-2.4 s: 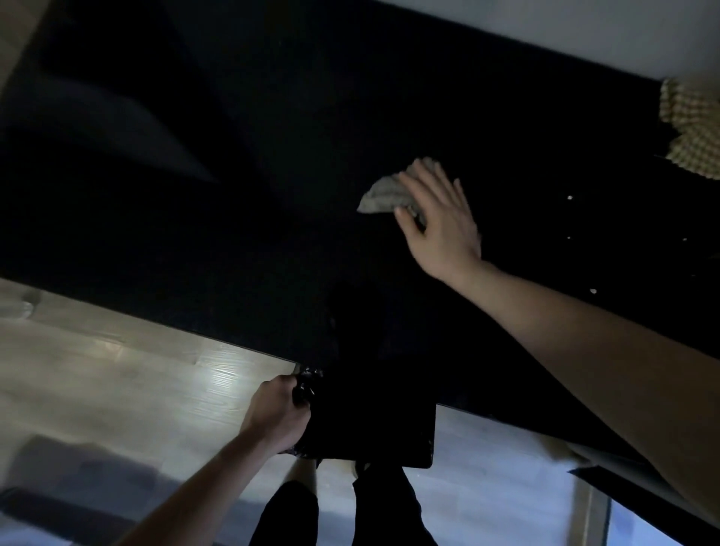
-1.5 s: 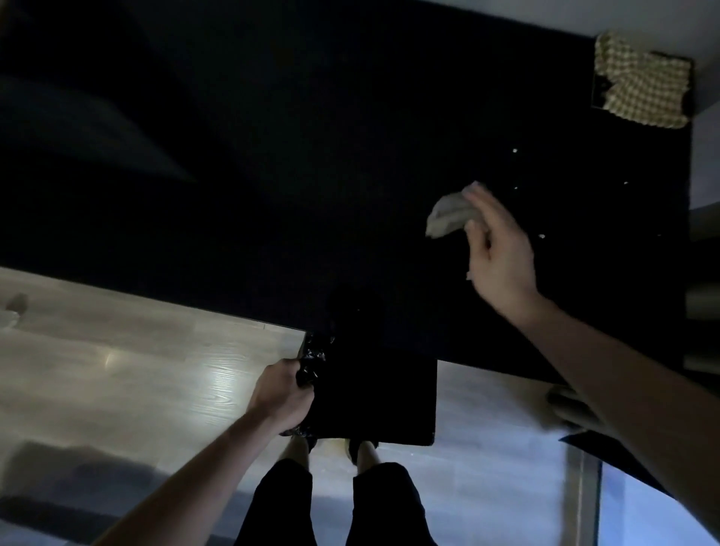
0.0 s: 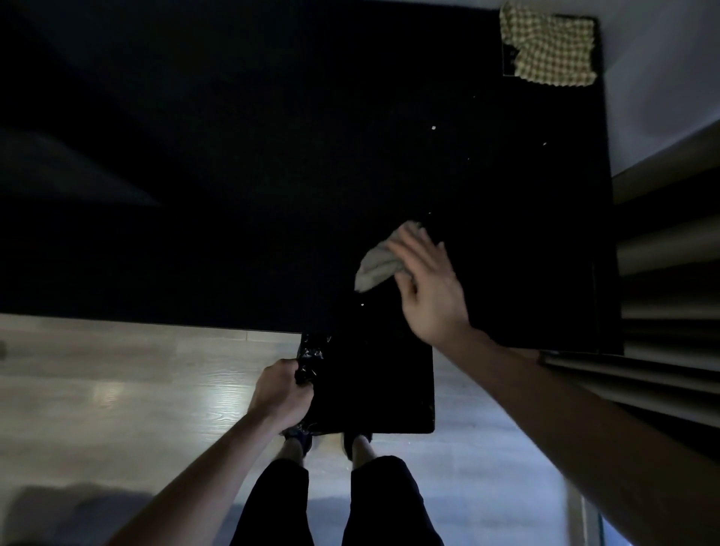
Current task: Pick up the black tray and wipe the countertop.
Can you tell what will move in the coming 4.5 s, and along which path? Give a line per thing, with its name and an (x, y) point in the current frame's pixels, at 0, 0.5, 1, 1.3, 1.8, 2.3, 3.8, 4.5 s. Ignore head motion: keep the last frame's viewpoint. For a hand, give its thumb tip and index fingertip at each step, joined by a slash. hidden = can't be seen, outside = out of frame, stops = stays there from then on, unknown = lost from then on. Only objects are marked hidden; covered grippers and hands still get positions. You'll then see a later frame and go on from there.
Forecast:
black tray lined with plastic: (364, 381) (355, 385) (355, 385) (353, 385) (354, 382) (380, 387) (359, 382) (377, 384)
gray cloth: (387, 257) (381, 314) (432, 108) (397, 179) (364, 391) (527, 147) (372, 408) (542, 118)
left hand: (309, 382)/(309, 392) (298, 388)/(297, 401) (297, 388)/(295, 399) (295, 390)/(294, 400) (303, 388)/(307, 398) (323, 379)/(320, 391) (312, 378)/(317, 390) (320, 371)/(320, 381)
right hand: (400, 271)/(388, 239) (402, 318)/(383, 282) (449, 112)/(447, 89) (414, 190)/(408, 160) (388, 381)/(356, 354) (549, 155)/(548, 130) (391, 395)/(361, 371) (547, 132)/(564, 113)

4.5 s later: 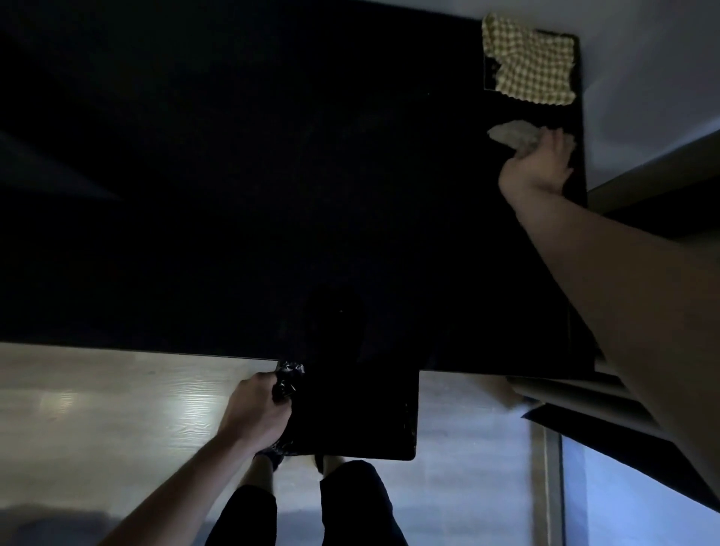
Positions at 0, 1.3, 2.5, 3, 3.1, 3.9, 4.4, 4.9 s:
black tray lined with plastic: (347, 410) (312, 405) (298, 418) (182, 434) (146, 434) (21, 403) (7, 376) outside
gray cloth: (522, 136) (323, 445) (318, 358) (248, 321) (252, 287) (230, 148) (130, 83) outside
left hand: (286, 395)/(286, 407) (268, 400)/(275, 413) (237, 424)/(236, 434) (98, 466)/(109, 461) (58, 471)/(73, 461) outside outside outside
right hand: (527, 151)/(544, 132) (347, 423)/(315, 402) (343, 361)/(321, 336) (259, 327)/(265, 305) (257, 300)/(268, 271) (239, 158)/(229, 152) (123, 100)/(133, 75) outside

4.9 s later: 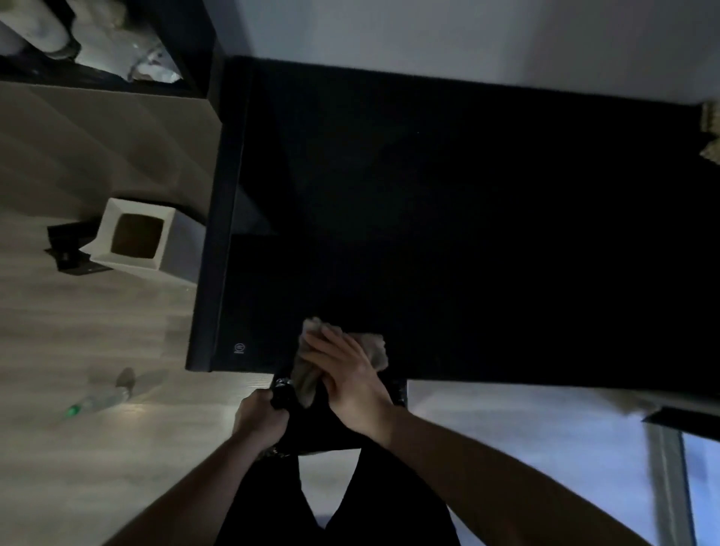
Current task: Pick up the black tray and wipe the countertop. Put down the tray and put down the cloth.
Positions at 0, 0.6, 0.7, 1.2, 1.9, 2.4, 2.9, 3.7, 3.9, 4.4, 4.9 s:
black tray lined with plastic: (321, 419) (283, 426) (280, 424) (235, 449) (131, 377) (194, 294) (228, 265) (200, 248) (196, 255) stops
gray cloth: (332, 355) (350, 333) (378, 319) (256, 428) (212, 336) (257, 221) (263, 196) (260, 197) (242, 219) (246, 372) (504, 495)
left hand: (279, 412)/(278, 413) (226, 439)/(226, 442) (220, 443)/(220, 449) (171, 474)/(174, 478) (66, 383)/(71, 383) (149, 304)/(153, 303) (198, 273)/(199, 275) (167, 267)/(164, 259) (148, 266)/(158, 246) (131, 308)/(158, 280) (332, 484)/(363, 421)
right hand: (328, 371)/(304, 350) (364, 344)/(343, 335) (393, 338)/(378, 314) (274, 436)/(255, 418) (211, 357)/(206, 319) (248, 231)/(246, 204) (248, 202)/(247, 174) (251, 207)/(250, 180) (234, 239)/(239, 212) (238, 394)/(239, 357) outside/(538, 513)

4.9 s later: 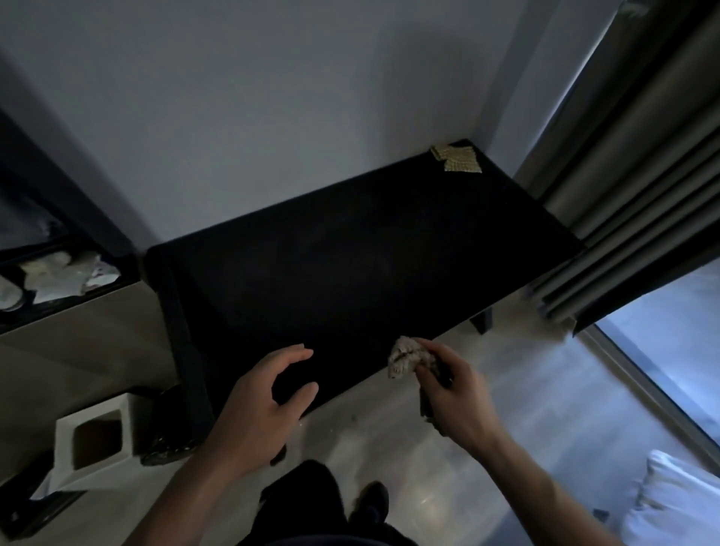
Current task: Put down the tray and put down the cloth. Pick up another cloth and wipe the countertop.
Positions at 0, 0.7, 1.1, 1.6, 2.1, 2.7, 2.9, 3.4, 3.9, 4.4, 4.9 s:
gray cloth: (409, 358) (504, 246) (508, 213) (492, 180) (482, 177) (493, 175) (493, 175) (493, 175) (493, 175) (493, 175) hidden
yellow checkered cloth: (457, 159) (457, 159) (457, 159) (457, 159) (457, 159) (438, 187) (437, 196) (426, 222) (372, 254) (283, 251) (230, 277)
left hand: (313, 381)/(313, 348) (434, 229)/(429, 217) (453, 190)/(443, 184) (446, 189)/(438, 187) (446, 179)/(439, 174) (446, 188)/(438, 176) (444, 197)/(435, 185) (379, 253)/(376, 245) (297, 299)/(291, 292) (197, 344)/(178, 344) (185, 336)/(163, 339)
right hand: (419, 363)/(412, 343) (516, 241)/(510, 223) (519, 208)/(511, 196) (507, 173)/(496, 171) (489, 171)/(484, 173) (451, 192)/(439, 191) (446, 197)/(440, 195) (439, 221)/(430, 213) (381, 253)/(370, 246) (287, 253)/(278, 245) (207, 294)/(207, 274)

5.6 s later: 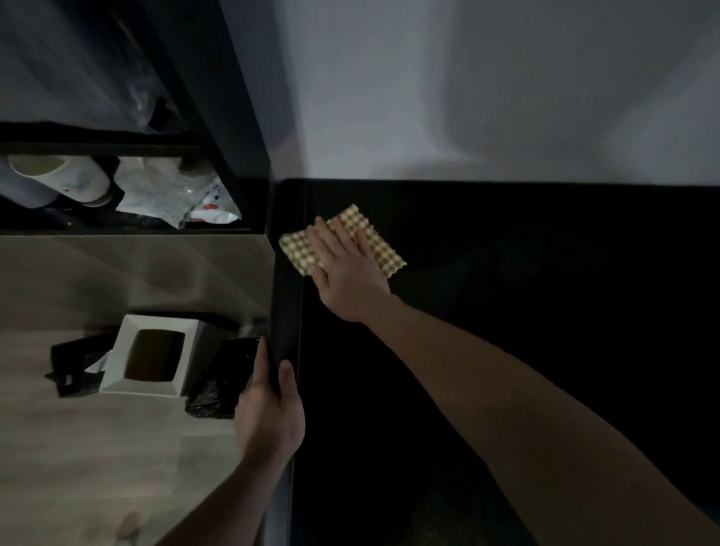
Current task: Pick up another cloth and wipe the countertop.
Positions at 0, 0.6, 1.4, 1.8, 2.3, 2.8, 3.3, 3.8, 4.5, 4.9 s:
yellow checkered cloth: (341, 245) (371, 345) (402, 294) (385, 452) (490, 233) (386, 359) (374, 207) (375, 475) (476, 243) (411, 386)
right hand: (315, 265)/(314, 229) (346, 372)/(336, 328) (374, 308)/(378, 269) (370, 492)/(344, 439) (462, 233)/(471, 203) (376, 392)/(356, 349) (352, 217)/(351, 186) (360, 517)/(338, 461) (453, 251)/(455, 217) (400, 432)/(374, 387)

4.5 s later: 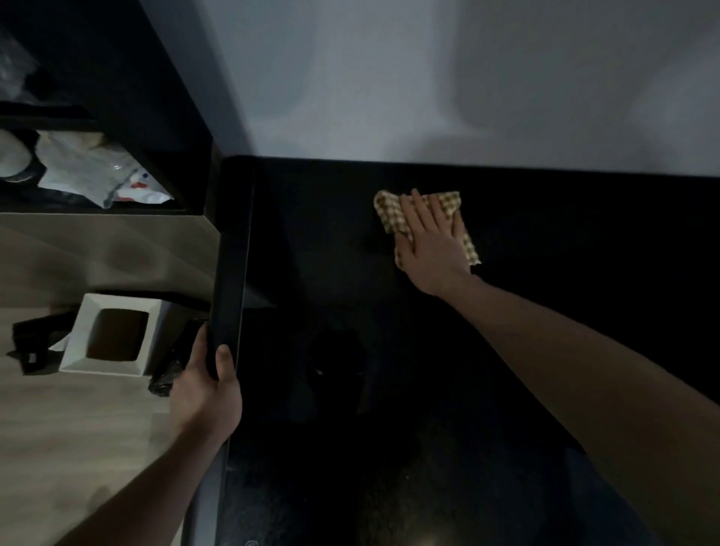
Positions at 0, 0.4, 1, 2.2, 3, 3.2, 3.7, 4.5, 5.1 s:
yellow checkered cloth: (426, 227) (349, 370) (381, 192) (489, 225) (341, 246) (403, 212) (492, 436) (504, 277) (530, 323)
left hand: (221, 345)/(205, 320) (221, 344)/(203, 319) (225, 345)/(205, 323) (439, 407)/(373, 334) (445, 424)/(375, 333) (444, 426)/(375, 334) (447, 431)/(374, 332) (448, 432)/(376, 332) (452, 430)/(381, 331)
right hand: (402, 235)/(408, 200) (336, 414)/(314, 371) (355, 200)/(358, 167) (457, 230)/(467, 196) (327, 272)/(308, 236) (384, 224)/(377, 191) (495, 480)/(459, 437) (488, 299)/(474, 262) (528, 355)/(499, 322)

